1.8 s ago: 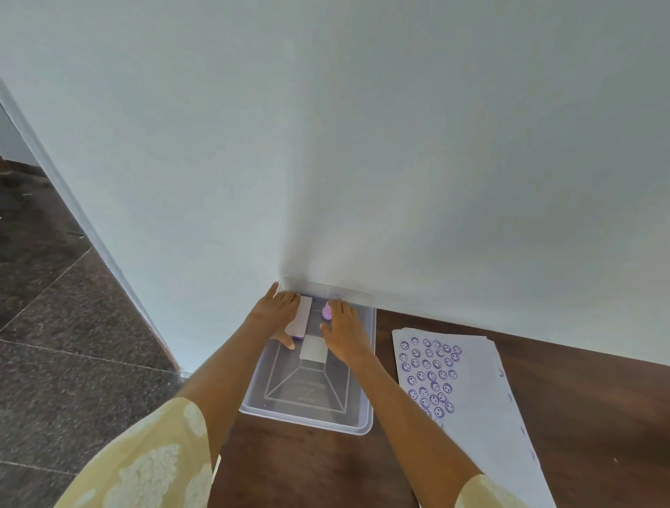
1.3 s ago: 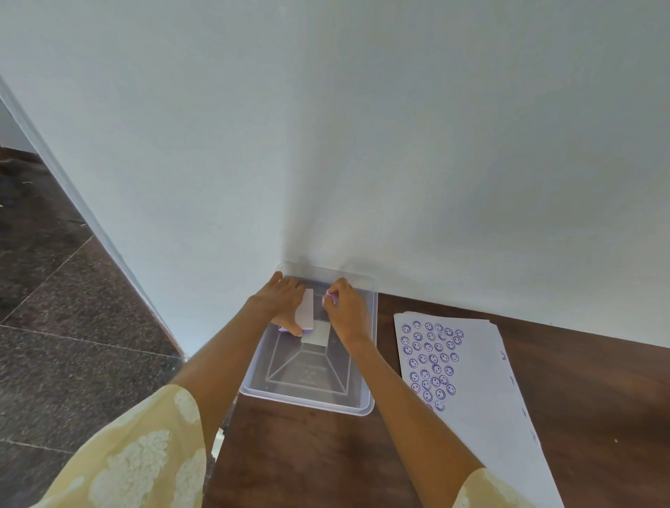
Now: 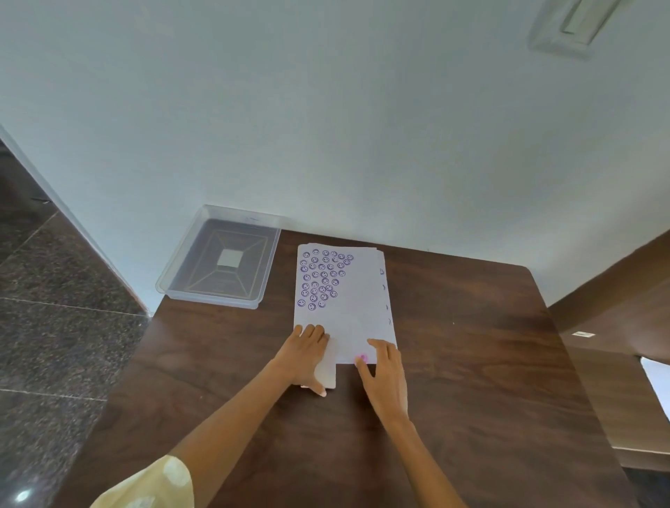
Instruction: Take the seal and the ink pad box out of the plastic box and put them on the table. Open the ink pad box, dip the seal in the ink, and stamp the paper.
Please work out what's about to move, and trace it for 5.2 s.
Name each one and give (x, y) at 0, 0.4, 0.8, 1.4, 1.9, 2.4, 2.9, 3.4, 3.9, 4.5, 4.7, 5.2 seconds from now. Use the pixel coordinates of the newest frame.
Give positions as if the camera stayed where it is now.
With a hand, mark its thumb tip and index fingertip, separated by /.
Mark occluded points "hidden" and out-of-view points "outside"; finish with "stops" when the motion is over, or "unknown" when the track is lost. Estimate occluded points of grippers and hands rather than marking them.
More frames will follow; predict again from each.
pink seal stamp: (363, 359) (362, 359) (362, 359) (362, 359) (364, 357) (314, 352) (296, 360) (276, 350) (305, 356) (315, 358) stops
white ink pad lid: (325, 364) (329, 367) (323, 361) (258, 353) (254, 355) stops
round pink seal cap: hidden hidden hidden (357, 364) (334, 359) (307, 354) (285, 362) (250, 368) (213, 343) stops
left hand: (326, 388)/(323, 335) (331, 392)/(329, 338) (328, 389)/(326, 329) (269, 378)/(254, 319) (258, 379)/(246, 323) (302, 362)/(301, 333) (289, 364)/(287, 354) (248, 368)/(251, 361) (212, 347)/(210, 336) (245, 338)/(246, 316) (274, 332)/(279, 310) (295, 336)/(300, 310)
right hand: (362, 354)/(368, 340) (345, 371)/(351, 356) (346, 369)/(349, 358) (351, 379)/(350, 377) (355, 357)/(359, 348) (312, 345)/(317, 340) (286, 355)/(292, 351) (268, 351)/(274, 343) (298, 355)/(306, 351) (309, 356)/(311, 358) (311, 355)/(316, 354) (310, 355)/(317, 352)

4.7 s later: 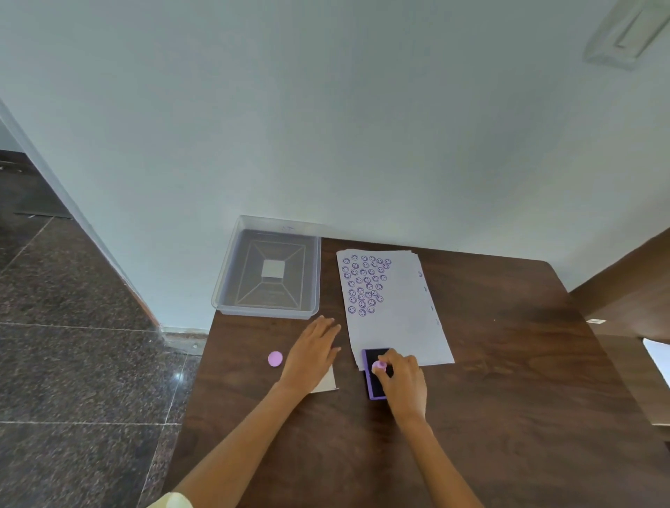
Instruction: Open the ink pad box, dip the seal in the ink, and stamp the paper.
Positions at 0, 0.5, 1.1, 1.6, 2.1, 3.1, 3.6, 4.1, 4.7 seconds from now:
pink seal stamp: (379, 367) (378, 368) (411, 336) (389, 286) (386, 292) (377, 358) (378, 357) (381, 304) (380, 305)
left hand: (338, 342)/(339, 320) (352, 345)/(352, 318) stops
right hand: (377, 362)/(382, 361) (376, 363)/(381, 359) (418, 335)/(410, 335) (387, 286)/(391, 285) (385, 288)/(390, 284) (375, 356)/(378, 353) (375, 349)/(382, 341) (379, 302)/(382, 300) (377, 304)/(379, 302)

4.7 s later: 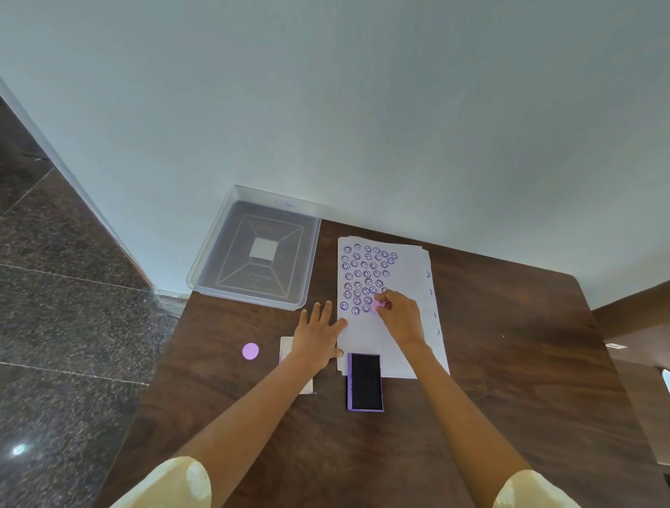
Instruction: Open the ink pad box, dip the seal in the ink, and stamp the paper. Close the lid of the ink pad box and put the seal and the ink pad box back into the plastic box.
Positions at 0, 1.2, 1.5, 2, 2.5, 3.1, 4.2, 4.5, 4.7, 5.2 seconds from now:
pink seal stamp: (378, 304) (301, 353) (294, 357) (324, 337) (349, 342) (367, 350) (426, 385) stops
white ink pad lid: (296, 366) (296, 366) (296, 366) (296, 366) (296, 366) (296, 366) (307, 357) (336, 353) (350, 348) (375, 376)
round pink seal cap: (250, 351) (250, 351) (251, 350) (298, 335) (339, 345) (362, 351) (428, 394) stops
left hand: (339, 346)/(341, 317) (246, 363)/(244, 333) (250, 358)/(245, 335) (296, 347)/(298, 325) (336, 357)/(342, 331) (360, 360)/(369, 334) (312, 388)/(312, 317) (342, 376)/(327, 316) (357, 384)/(346, 327) (346, 404)/(343, 337)
right hand: (374, 304)/(377, 301) (295, 362)/(298, 353) (289, 366)/(293, 356) (319, 342)/(328, 333) (350, 344)/(356, 337) (372, 353)/(376, 350) (404, 381)/(412, 365) (334, 385)/(353, 341) (335, 377)/(353, 333) (371, 411)/(380, 342)

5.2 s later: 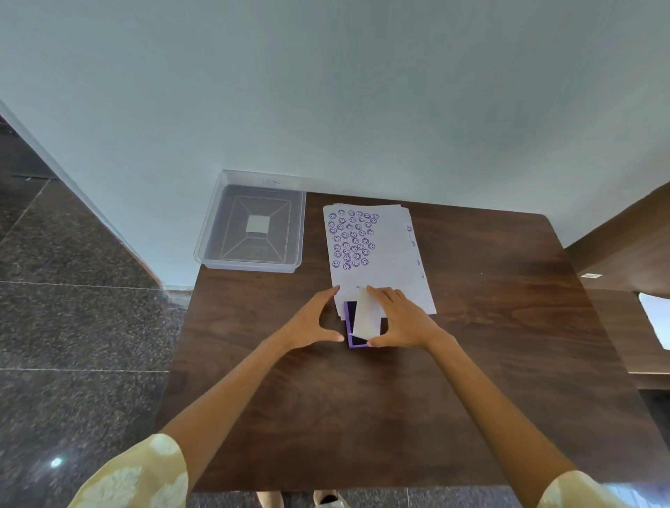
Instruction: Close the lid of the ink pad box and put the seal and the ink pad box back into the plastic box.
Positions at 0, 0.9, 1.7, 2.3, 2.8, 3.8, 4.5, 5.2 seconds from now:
pink seal stamp: (414, 318) (414, 318) (414, 318) (414, 318) (414, 318) (393, 288) (281, 222) (269, 194)
purple ink pad base: (358, 325) (359, 322) (357, 322) (357, 323) (365, 327) (360, 311) (235, 226) (236, 200)
white ink pad lid: (367, 314) (370, 322) (362, 320) (362, 321) (367, 323) (358, 310) (240, 227) (242, 203)
round pink seal cap: (412, 323) (412, 323) (412, 323) (412, 323) (412, 323) (393, 291) (277, 223) (265, 194)
left hand: (345, 338)/(336, 286) (355, 344)/(348, 289) (354, 345)/(339, 287) (353, 346)/(341, 289) (378, 349)/(366, 289) (366, 333)/(361, 280) (248, 250)/(243, 202) (243, 223)/(247, 184)
right hand: (367, 341)/(369, 286) (376, 345)/(367, 290) (367, 343)/(357, 290) (368, 346)/(358, 292) (421, 318)/(426, 296) (391, 287)/(390, 282) (278, 218)/(281, 217) (269, 190)/(272, 190)

